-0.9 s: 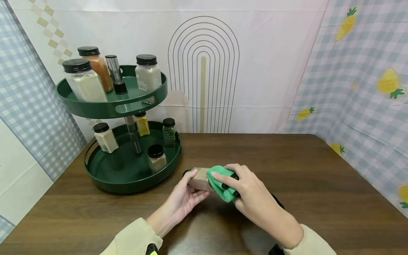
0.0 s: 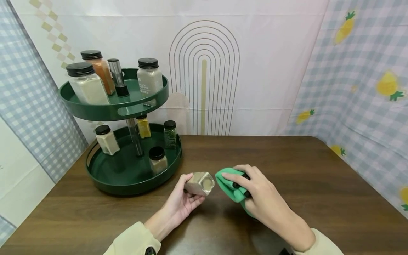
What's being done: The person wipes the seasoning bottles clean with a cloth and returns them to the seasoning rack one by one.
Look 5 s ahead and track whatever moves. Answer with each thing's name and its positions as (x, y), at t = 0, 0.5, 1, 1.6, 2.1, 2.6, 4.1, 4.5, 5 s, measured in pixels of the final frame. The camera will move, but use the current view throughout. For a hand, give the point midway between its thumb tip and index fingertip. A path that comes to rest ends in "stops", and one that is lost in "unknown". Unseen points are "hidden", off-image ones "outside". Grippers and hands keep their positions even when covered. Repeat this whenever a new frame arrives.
green cleaning cloth with black trim: (232, 186) (218, 196) (228, 204) (216, 193) (224, 191) (228, 190) (230, 184) (217, 188) (219, 192)
right hand: (237, 184) (224, 194) (231, 202) (222, 195) (229, 190) (235, 188) (236, 182) (225, 185) (224, 191)

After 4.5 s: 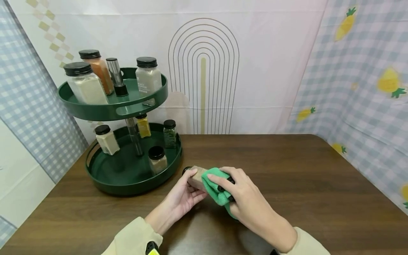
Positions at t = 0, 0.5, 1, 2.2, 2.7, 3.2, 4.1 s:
square beige spice jar with black lid: (198, 178) (199, 179) (202, 177) (199, 174) (196, 176) (195, 176) (139, 169)
green cleaning cloth with black trim: (217, 187) (219, 192) (225, 206) (219, 194) (232, 184) (243, 193) (253, 193)
left hand: (200, 173) (200, 173) (199, 170) (196, 168) (193, 169) (196, 169) (143, 159)
right hand: (225, 184) (224, 190) (231, 202) (222, 188) (234, 183) (221, 200) (157, 195)

